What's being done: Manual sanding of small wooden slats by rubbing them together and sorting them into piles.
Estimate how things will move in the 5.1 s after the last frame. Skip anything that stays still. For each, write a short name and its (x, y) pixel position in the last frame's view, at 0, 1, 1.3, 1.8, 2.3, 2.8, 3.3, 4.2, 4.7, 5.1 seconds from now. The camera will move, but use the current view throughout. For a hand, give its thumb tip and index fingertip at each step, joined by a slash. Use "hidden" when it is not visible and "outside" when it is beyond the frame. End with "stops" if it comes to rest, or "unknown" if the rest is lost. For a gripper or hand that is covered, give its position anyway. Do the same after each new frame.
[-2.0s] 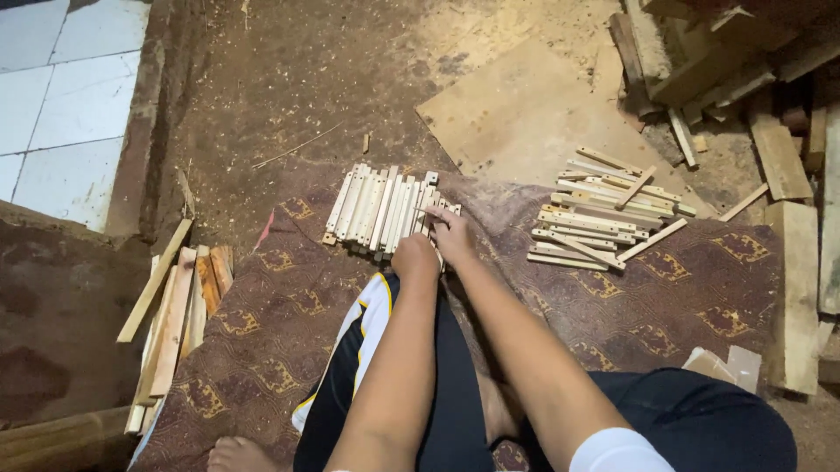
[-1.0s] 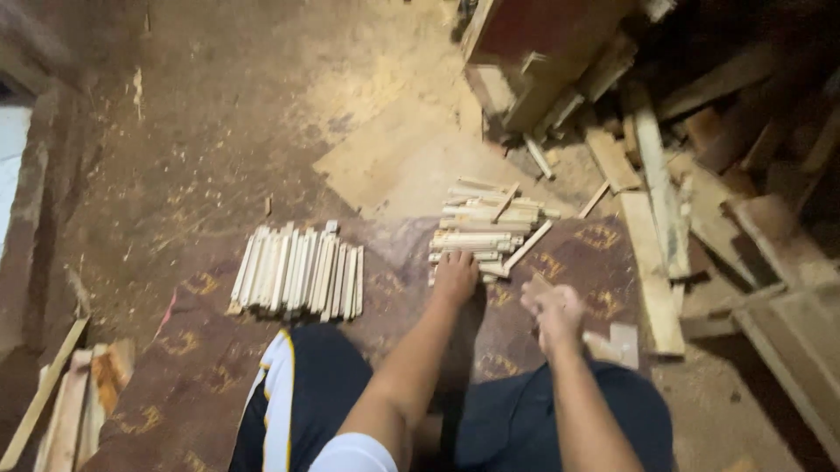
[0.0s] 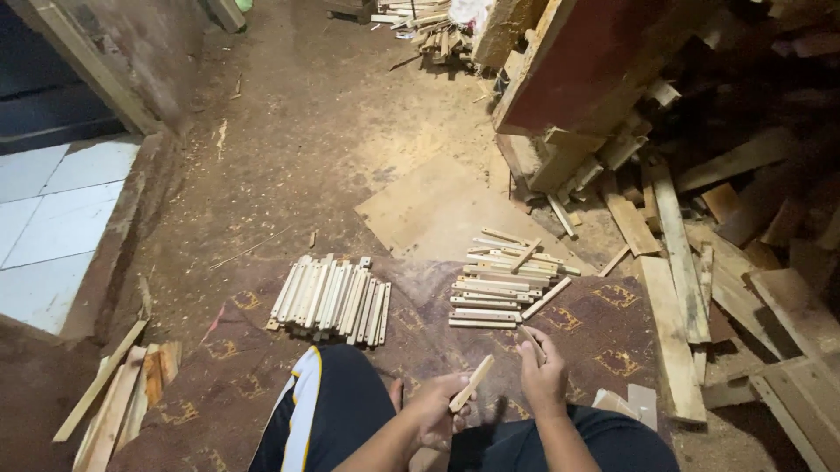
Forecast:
pale drilled wooden slat: (471, 383) (478, 376) (471, 380) (475, 378) (469, 376) (475, 366) (469, 380) (478, 367) (482, 361) (486, 370)
left hand: (464, 379)/(478, 377) (476, 370)/(489, 365) (470, 372)/(483, 363) (470, 373)/(486, 363) (470, 367)/(484, 359) (465, 363)/(482, 354) (472, 367)/(479, 370) (468, 371)/(477, 381) (476, 368)/(480, 385) (489, 381)/(475, 403)
right hand: (527, 348)/(526, 332) (507, 356)/(496, 331) (485, 368)/(476, 346) (484, 351)/(497, 329) (489, 364)/(479, 340) (467, 395)/(451, 372) (482, 377)/(477, 353) (475, 398)/(460, 368) (483, 384)/(478, 355) (486, 380)/(484, 358)

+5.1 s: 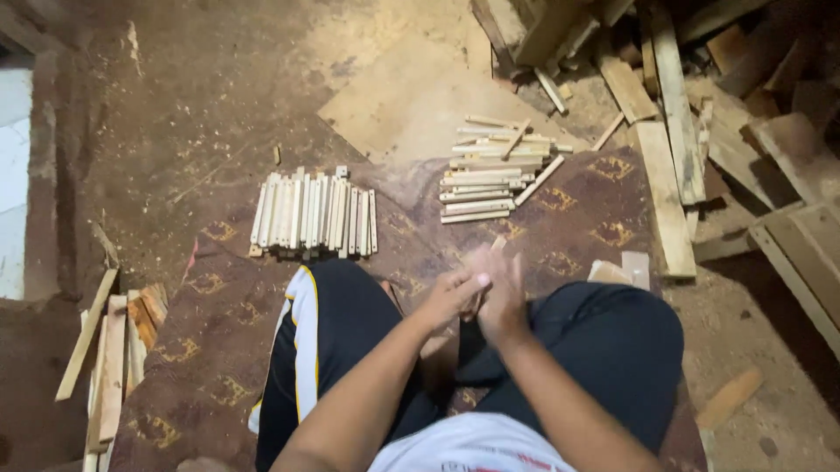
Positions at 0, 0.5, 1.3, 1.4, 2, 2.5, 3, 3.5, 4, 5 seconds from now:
pale drilled wooden slat: (483, 265) (479, 265) (476, 266) (474, 267) (475, 270) (480, 275) (483, 271) (475, 269) (468, 277) (468, 251)
left hand: (488, 275)/(477, 298) (473, 259)/(482, 253) (474, 270)/(486, 261) (468, 264)/(476, 257) (470, 268)/(477, 254) (479, 272)/(486, 262) (475, 268)/(485, 259) (487, 294)/(484, 286) (468, 261)/(471, 274) (459, 251)/(442, 239)
right hand: (484, 275)/(479, 254) (488, 289)/(474, 269) (468, 291)/(454, 266) (471, 274)/(466, 251) (504, 247)/(488, 214) (496, 265)/(483, 244) (498, 265)/(483, 248) (477, 290)/(455, 268) (488, 264)/(475, 245) (509, 255)/(518, 244)

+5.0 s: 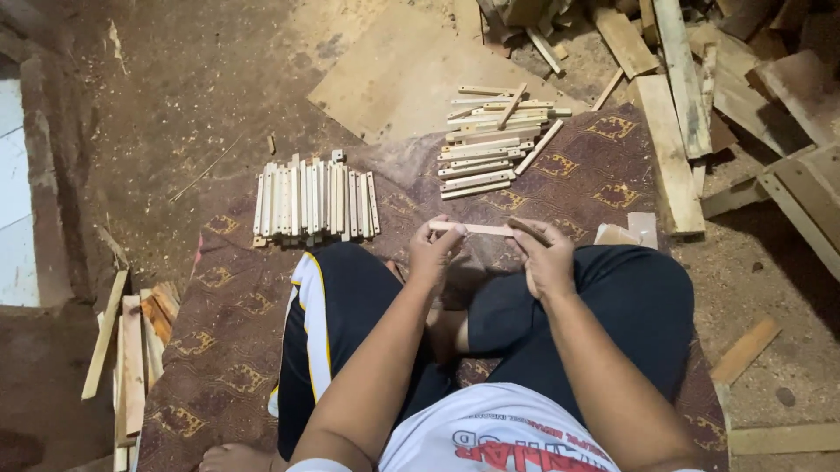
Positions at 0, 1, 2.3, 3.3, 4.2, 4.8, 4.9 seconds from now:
small brown sandpaper piece: (529, 231) hidden (531, 218) hidden (529, 211) hidden hidden
pale drilled wooden slat: (472, 229) (477, 242) (496, 242) (476, 244) (498, 234) (471, 238) (477, 227)
left hand: (463, 230)/(445, 219) (457, 227)/(472, 257) (485, 256)/(483, 244) (466, 237)/(469, 269) (479, 244)/(481, 258) (459, 232)/(458, 256) (455, 235)/(451, 253)
right hand: (514, 232)/(523, 220) (478, 251)/(461, 229) (524, 215)/(523, 203) (468, 241)/(480, 209) (523, 215)/(529, 207) (495, 230)/(491, 206) (474, 261)/(456, 232)

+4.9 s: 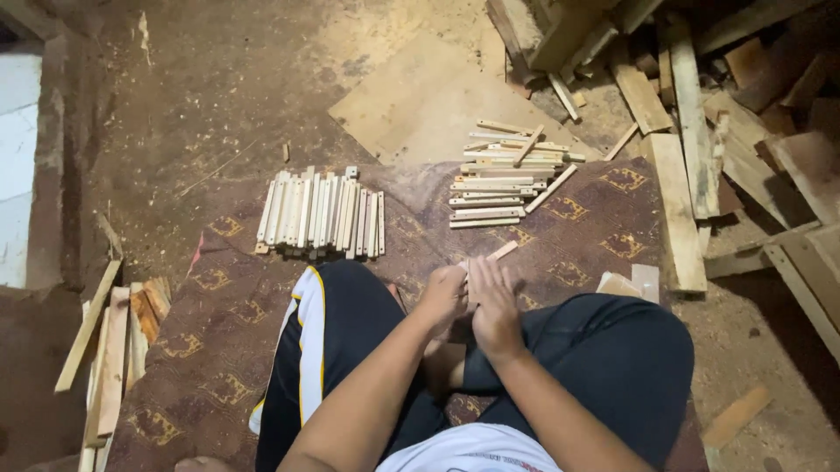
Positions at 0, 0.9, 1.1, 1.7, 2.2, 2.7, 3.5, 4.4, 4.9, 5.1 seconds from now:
small brown sandpaper piece: hidden (530, 254) (538, 249) hidden hidden (459, 221) (392, 233) (540, 246) hidden hidden
pale drilled wooden slat: (490, 261) (502, 283) (508, 279) (487, 268) (479, 263) (433, 230) (351, 227) hidden hidden hidden
pinkish drilled wooden slat: hidden (486, 219) (486, 219) (486, 219) (486, 219) (486, 219) (486, 219) (490, 259) (484, 279) (478, 280)
left hand: (467, 267)/(462, 285) (488, 297)/(486, 308) (488, 294)/(491, 310) (466, 272)/(471, 294) (460, 267)/(466, 291) (429, 254)/(428, 275) (363, 256)/(363, 257) (489, 268)/(482, 264) (467, 284)/(472, 311) (462, 279)/(466, 309)
right hand: (482, 295)/(468, 264) (522, 258)/(527, 250) (537, 258)/(540, 248) (489, 288)/(470, 263) (483, 283)/(464, 259) (455, 235)/(458, 218) (391, 242)/(385, 230) (538, 252)/(539, 236) (503, 271)/(490, 243) (490, 294)/(470, 269)

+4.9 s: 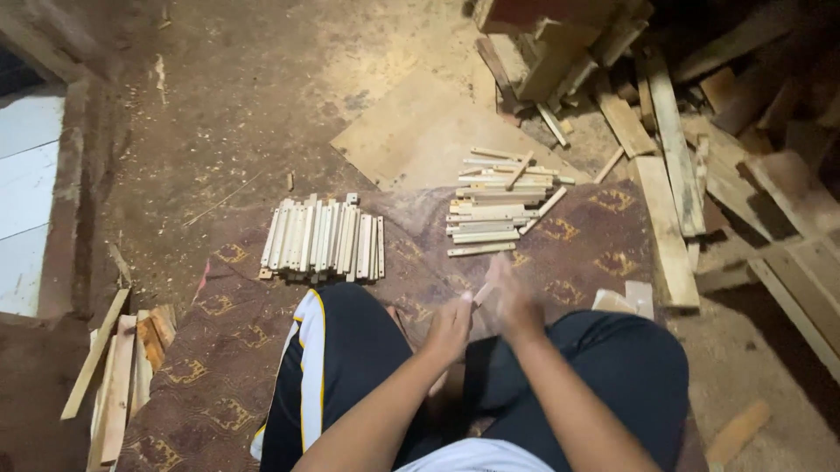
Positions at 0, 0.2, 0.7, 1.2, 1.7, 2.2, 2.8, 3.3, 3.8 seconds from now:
left hand: (467, 298)/(472, 326) (462, 294)/(466, 324) (465, 291)/(470, 322) (460, 283)/(469, 314) (468, 289)/(472, 320) (462, 284)/(484, 300) (461, 281)/(446, 315) stops
right hand: (502, 286)/(488, 258) (489, 309)/(469, 284) (483, 319)/(465, 290) (476, 307)/(467, 277) (481, 301)/(478, 277) (496, 283)/(485, 256) (475, 313)/(466, 287) (476, 297)/(467, 273) (504, 278)/(486, 256)

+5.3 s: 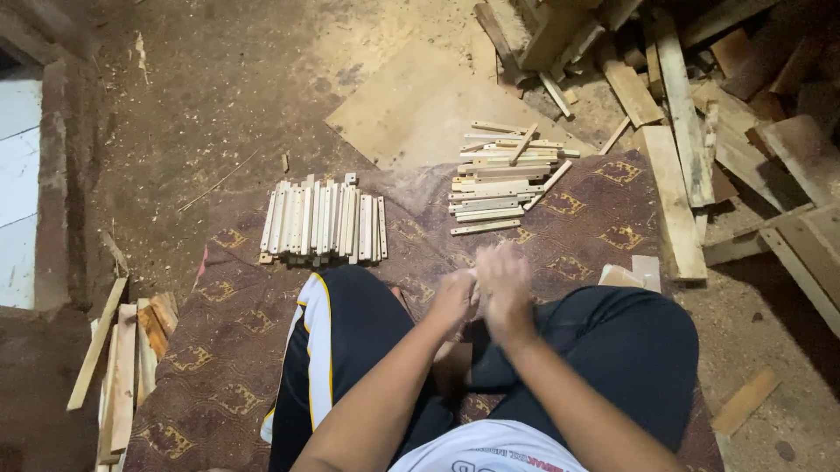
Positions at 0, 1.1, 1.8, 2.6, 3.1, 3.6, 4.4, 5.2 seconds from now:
small brown sandpaper piece: hidden hidden (505, 250) (506, 252) (519, 249) (531, 246) (525, 264) hidden
pinkish drilled wooden slat: (482, 275) (499, 261) (488, 280) (489, 277) (492, 276) (501, 273) (470, 256) (486, 266)
left hand: (478, 271)/(479, 302) (488, 257)/(490, 281) (486, 294)/(476, 257) (483, 271)/(484, 283) (487, 289)/(485, 286) (487, 273)/(486, 289) (469, 257)/(477, 260) (475, 266)/(479, 272)
right hand: (496, 281)/(475, 252) (520, 269)/(530, 244) (515, 260)/(499, 232) (500, 264)/(493, 238) (516, 270)/(507, 247) (535, 258)/(535, 245) (524, 269)/(523, 262) (491, 286)/(476, 260)

